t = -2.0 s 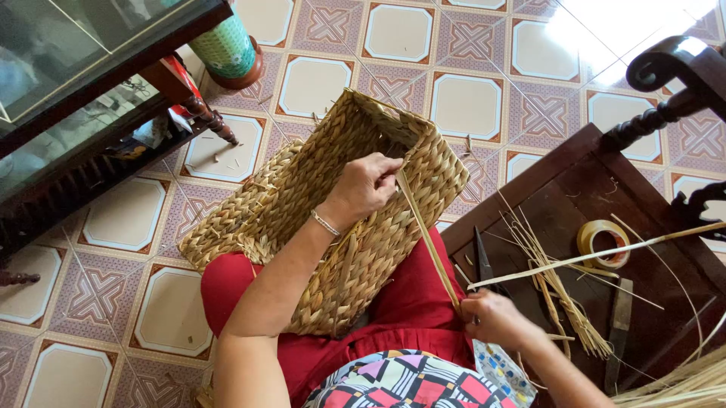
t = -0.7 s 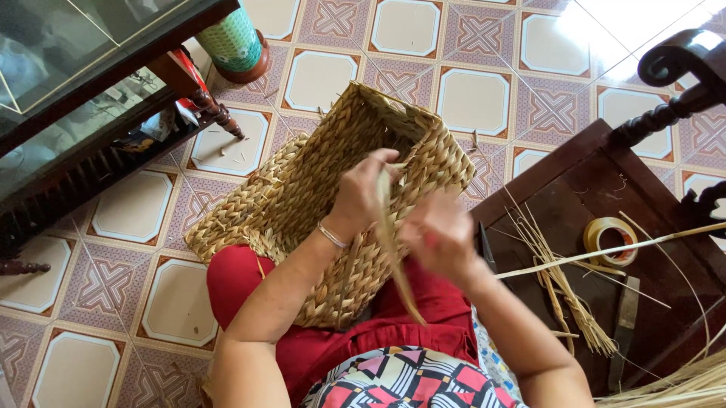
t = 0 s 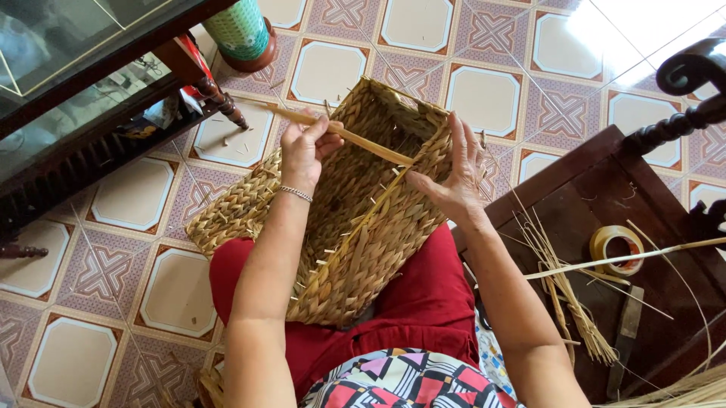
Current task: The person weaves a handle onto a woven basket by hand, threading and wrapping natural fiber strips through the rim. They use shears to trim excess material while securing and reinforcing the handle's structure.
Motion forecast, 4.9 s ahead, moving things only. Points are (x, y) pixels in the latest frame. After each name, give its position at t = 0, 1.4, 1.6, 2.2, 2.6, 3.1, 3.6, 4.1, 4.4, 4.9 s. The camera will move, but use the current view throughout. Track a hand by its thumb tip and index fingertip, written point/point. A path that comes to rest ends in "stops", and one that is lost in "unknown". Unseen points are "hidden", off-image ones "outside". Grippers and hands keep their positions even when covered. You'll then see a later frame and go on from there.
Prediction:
wide pale fiber strip: (327, 125) (353, 116) (356, 116) (358, 115) (393, 121) (418, 232) (427, 249) (428, 262) (424, 260) (343, 180)
left hand: (322, 116)/(314, 110) (395, 162)/(393, 145) (398, 164)/(401, 153) (406, 166)/(413, 151) (406, 163)/(414, 151) (402, 169)/(409, 156) (403, 170)/(405, 169) (405, 174)/(399, 174) (408, 176)/(401, 175) (392, 161)/(388, 174)
right hand: (407, 178)/(454, 116) (413, 184)/(458, 122) (413, 184)/(458, 121) (412, 180)/(453, 133) (414, 183)/(420, 177) (439, 303)/(445, 302) (447, 318)/(443, 309) (414, 228)/(419, 238) (414, 237)/(425, 249) (428, 171)/(446, 151)

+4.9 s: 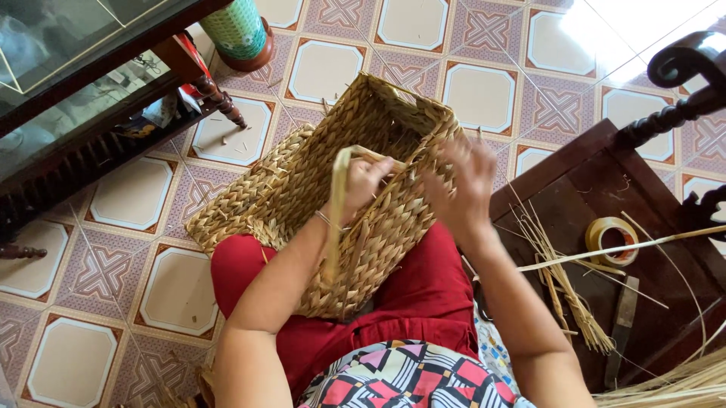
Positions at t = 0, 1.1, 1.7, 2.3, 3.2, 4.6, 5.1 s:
wide pale fiber strip: (340, 181) (337, 141) (355, 135) (383, 119) (404, 201) (430, 253) (427, 255)
left hand: (389, 162)/(385, 174) (316, 132)/(305, 127) (385, 166)/(383, 154) (401, 171)/(400, 160) (394, 168)/(402, 161) (392, 182)/(392, 165) (396, 188)/(393, 175)
right hand: (424, 170)/(441, 150) (400, 182)/(463, 116) (402, 183)/(464, 120) (407, 184)/(466, 121) (418, 246)/(424, 242) (417, 236)/(426, 243) (424, 253)/(424, 263)

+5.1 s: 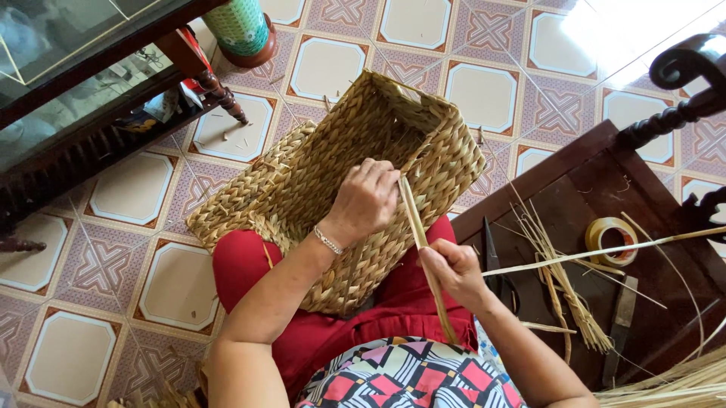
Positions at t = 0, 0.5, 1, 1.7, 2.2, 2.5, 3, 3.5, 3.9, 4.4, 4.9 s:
wide pale fiber strip: (427, 255) (332, 151) (343, 125) (351, 141) (380, 136) (389, 129) (396, 130) (409, 217) (413, 235) (410, 245) (411, 251)
left hand: (396, 188)/(393, 174) (389, 161)/(394, 174) (346, 123)/(318, 106) (336, 120)/(355, 135) (394, 173)/(396, 160) (398, 174)/(401, 161) (395, 164)/(399, 164) (398, 182)/(405, 161) (401, 185)/(403, 175) (402, 175)/(396, 179) (401, 177)/(396, 172)
right hand: (424, 252)/(423, 263) (412, 168)/(417, 138) (406, 183)/(414, 142) (407, 187)/(416, 144) (408, 189)/(416, 148) (410, 188)/(420, 142) (409, 184)/(413, 179) (441, 284)/(431, 279) (441, 315)/(440, 305) (410, 229)/(406, 231) (406, 235)/(415, 242)

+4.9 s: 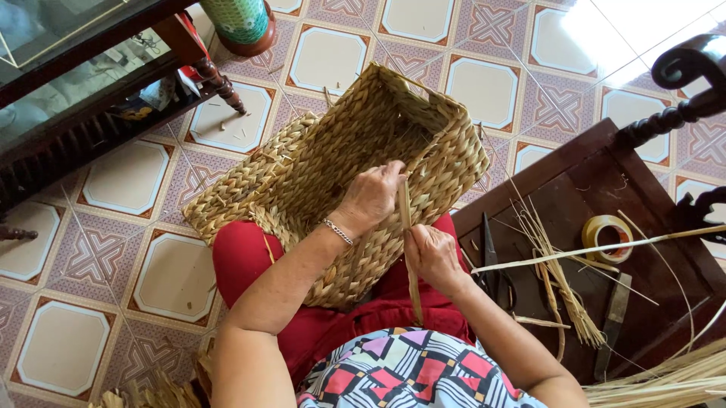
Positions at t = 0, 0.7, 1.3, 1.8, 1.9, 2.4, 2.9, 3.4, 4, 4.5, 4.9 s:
wide pale fiber strip: (410, 249) (347, 186) (345, 145) (350, 148) (354, 149) (375, 155) (381, 153) (382, 155) (400, 216) (404, 232) (407, 244)
left hand: (402, 175)/(397, 170) (390, 170)/(394, 174) (343, 131)/(306, 112) (339, 145)/(320, 142) (343, 139)/(349, 155) (387, 176)/(388, 167) (393, 178)/(396, 169) (392, 177)/(400, 166) (388, 183)/(397, 163) (406, 183)/(403, 183) (400, 187)/(395, 186)
right hand: (406, 234)/(415, 241) (412, 184)/(417, 183) (411, 193)/(406, 175) (421, 195)/(400, 186) (419, 195)/(400, 186) (425, 202)/(403, 189) (425, 204)/(402, 190) (400, 198)/(412, 185) (417, 269)/(423, 265) (421, 295)/(420, 288) (412, 236)/(404, 230)

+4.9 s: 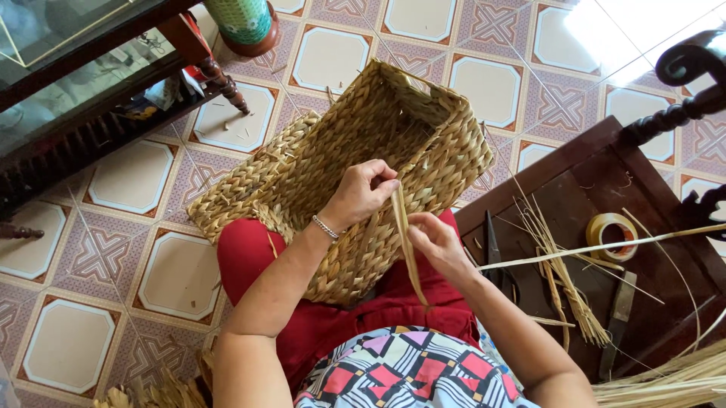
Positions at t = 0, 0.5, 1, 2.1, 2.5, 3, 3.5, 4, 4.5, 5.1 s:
wide pale fiber strip: (406, 240) (406, 241) (389, 243) (355, 165) (364, 160) (367, 164) (375, 160) (374, 160) (374, 171) (405, 230)
left hand: (399, 184)/(394, 182) (396, 182)/(388, 181) (399, 201)/(390, 176) (339, 165)/(334, 149) (347, 154)/(361, 162) (373, 182)/(376, 168) (383, 184)/(384, 166) (383, 185)/(387, 173) (367, 188)/(392, 184) (380, 191)/(387, 173)
right hand: (411, 233)/(403, 226) (400, 231)/(407, 236) (389, 227)/(404, 236) (408, 196)/(389, 187) (413, 199)/(391, 189) (415, 200)/(393, 189) (416, 203)/(395, 189) (400, 207)/(395, 188) (396, 200)/(404, 198) (428, 272)/(436, 272)

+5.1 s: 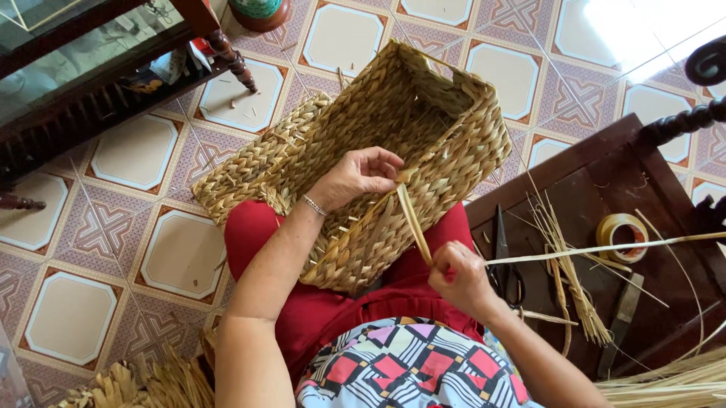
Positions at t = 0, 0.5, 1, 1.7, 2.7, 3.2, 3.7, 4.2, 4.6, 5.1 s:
woven rectangular basket: (387, 167) (387, 166) (388, 163) (387, 159) (352, 173) (359, 173) (359, 171) (353, 176) stops
wide pale fiber strip: (414, 223) (413, 222) (403, 230) (406, 212) (406, 212) (403, 199) (394, 209) (342, 173) (348, 177) (355, 174)
thin brownish fiber strip: (378, 222) (378, 222) (378, 222) (378, 222) (378, 222) (378, 222) (378, 222) (378, 222) (406, 184) (405, 184)
left hand: (392, 183)/(400, 165) (401, 183)/(393, 184) (401, 180)/(391, 183) (372, 207)/(365, 193) (377, 204)/(362, 212) (387, 175)/(383, 175) (405, 200)/(393, 160) (345, 158)/(328, 151) (338, 167)/(326, 155) (339, 177)/(345, 178)
right hand: (436, 268)/(445, 268) (424, 226)/(422, 219) (399, 221)/(409, 235) (451, 205)/(463, 192) (418, 195)/(422, 188) (407, 213)/(415, 223) (403, 216)/(404, 224) (389, 195)/(394, 191) (404, 198)/(402, 195) (408, 196)/(403, 202)

